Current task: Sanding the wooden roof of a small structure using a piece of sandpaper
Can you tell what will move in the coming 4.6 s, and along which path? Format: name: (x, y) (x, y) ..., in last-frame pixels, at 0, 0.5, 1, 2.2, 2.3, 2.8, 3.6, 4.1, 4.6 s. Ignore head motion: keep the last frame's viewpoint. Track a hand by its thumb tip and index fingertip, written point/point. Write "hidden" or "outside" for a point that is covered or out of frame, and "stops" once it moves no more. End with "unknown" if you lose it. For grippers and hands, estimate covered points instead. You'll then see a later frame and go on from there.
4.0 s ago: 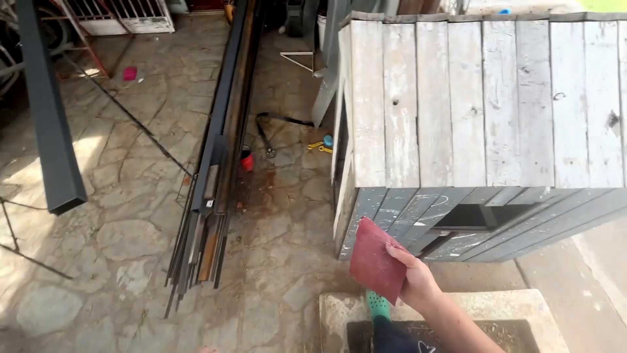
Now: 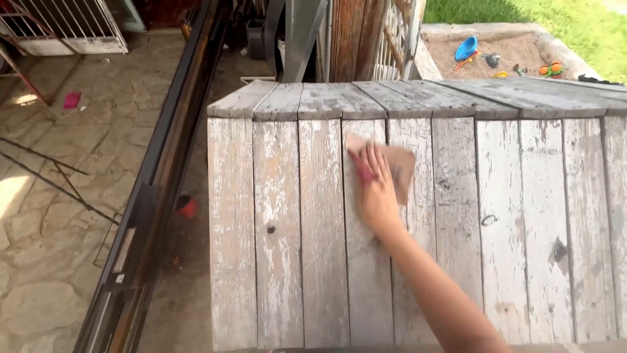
red sandpaper sheet: (384, 169) (385, 161) (405, 191) (363, 256) (367, 238) (402, 171) (399, 171) (396, 190) (396, 171)
right hand: (367, 182)/(354, 155) (367, 170)/(365, 161) (430, 191)/(420, 173) (313, 284)/(330, 239) (331, 261)/(336, 225) (383, 183)/(374, 153) (371, 170)/(372, 150) (370, 183)/(370, 163) (374, 162)/(369, 144)

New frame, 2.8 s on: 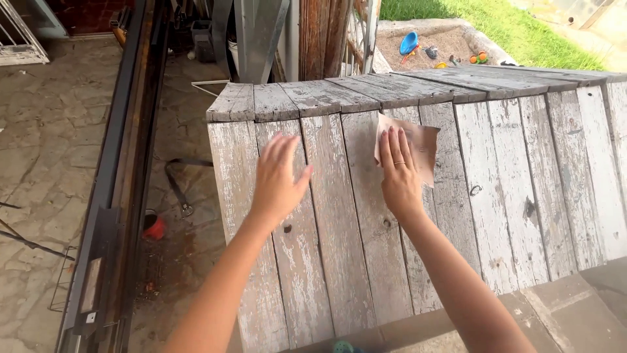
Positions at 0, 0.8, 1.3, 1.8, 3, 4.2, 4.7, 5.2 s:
red sandpaper sheet: (408, 148) (401, 149) (402, 167) (400, 149) (405, 147) (399, 137) (397, 162) (381, 137)
left hand: (309, 162)/(299, 135) (269, 113)/(255, 95) (268, 113)/(253, 95) (264, 114)/(251, 98) stops
right hand: (389, 161)/(382, 134) (374, 152)/(373, 133) (376, 164)/(374, 145) (378, 143)/(371, 127) (381, 148)/(372, 134) (380, 134)/(372, 118) (375, 156)/(367, 141) (357, 137)/(348, 125)

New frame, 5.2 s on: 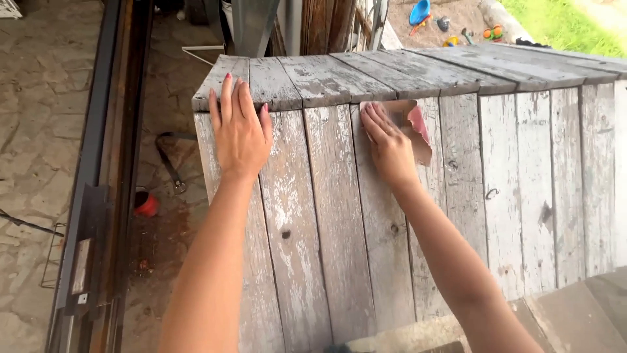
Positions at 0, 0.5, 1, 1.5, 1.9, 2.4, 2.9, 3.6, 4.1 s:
red sandpaper sheet: (398, 130) (399, 157) (390, 129) (407, 159) (412, 149) (412, 139) (421, 154) (423, 135) (393, 146)
left hand: (267, 102)/(246, 82) (270, 102)/(247, 82) (273, 101)/(247, 84) (281, 105)/(252, 87) (279, 102)/(250, 84) (275, 100)/(248, 83) (276, 100)/(249, 83) (274, 103)/(248, 86) (271, 102)/(246, 85)
right hand: (370, 128)/(360, 115) (373, 156)/(359, 143) (368, 128)/(355, 116) (381, 158)/(368, 144) (384, 145)/(373, 130) (391, 144)/(381, 126) (395, 143)/(388, 127) (393, 134)/(388, 119) (371, 154)/(358, 134)

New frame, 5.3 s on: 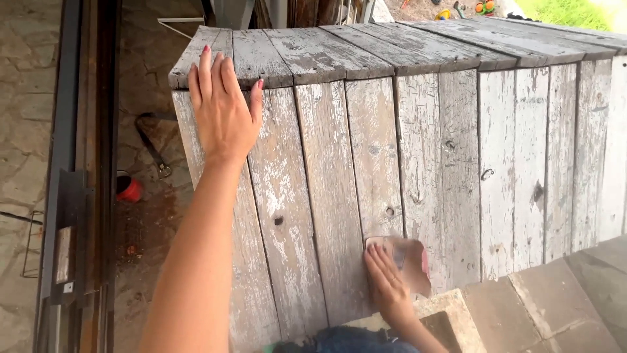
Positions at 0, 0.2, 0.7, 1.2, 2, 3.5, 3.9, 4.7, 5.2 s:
red sandpaper sheet: (398, 265) (392, 201) (401, 223) (413, 182) (412, 136) (403, 133) (399, 124) (392, 112) (404, 127)
right hand: (381, 264)/(368, 250) (379, 202)/(368, 183) (385, 234)/(385, 209) (398, 183)/(387, 161) (393, 134)/(382, 114) (381, 141)/(363, 127) (372, 131)/(357, 117) (373, 115)/(358, 102) (378, 135)/(364, 119)

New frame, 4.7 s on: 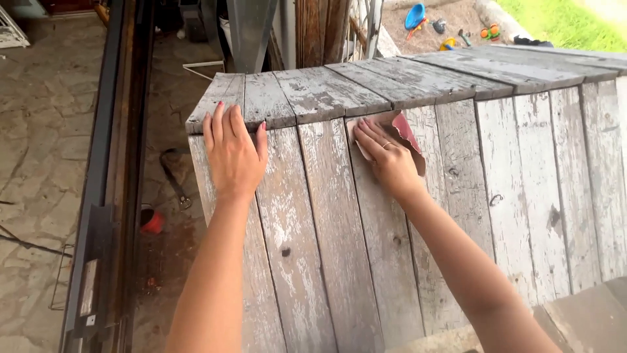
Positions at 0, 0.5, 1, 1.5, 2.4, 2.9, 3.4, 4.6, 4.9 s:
red sandpaper sheet: (390, 142) (402, 156) (405, 150) (406, 137) (406, 148) (405, 138) (398, 174) (473, 269) (424, 284)
right hand: (371, 146)/(357, 134) (377, 164)/(363, 150) (389, 155)/(372, 139) (390, 147)/(377, 128) (391, 151)/(376, 135) (386, 153)/(372, 138) (380, 176)/(361, 161) (481, 267)/(478, 261) (454, 274)/(442, 259)

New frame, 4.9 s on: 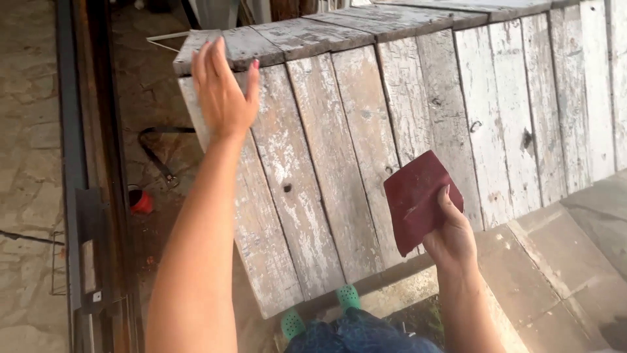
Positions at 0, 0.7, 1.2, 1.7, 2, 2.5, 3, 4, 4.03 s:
red sandpaper sheet: (419, 201) (220, 335) outside outside outside outside outside outside outside
left hand: (257, 62)/(226, 40) outside outside outside outside outside outside outside outside
right hand: (445, 187)/(434, 178) (205, 310)/(195, 312) outside outside outside outside outside outside outside

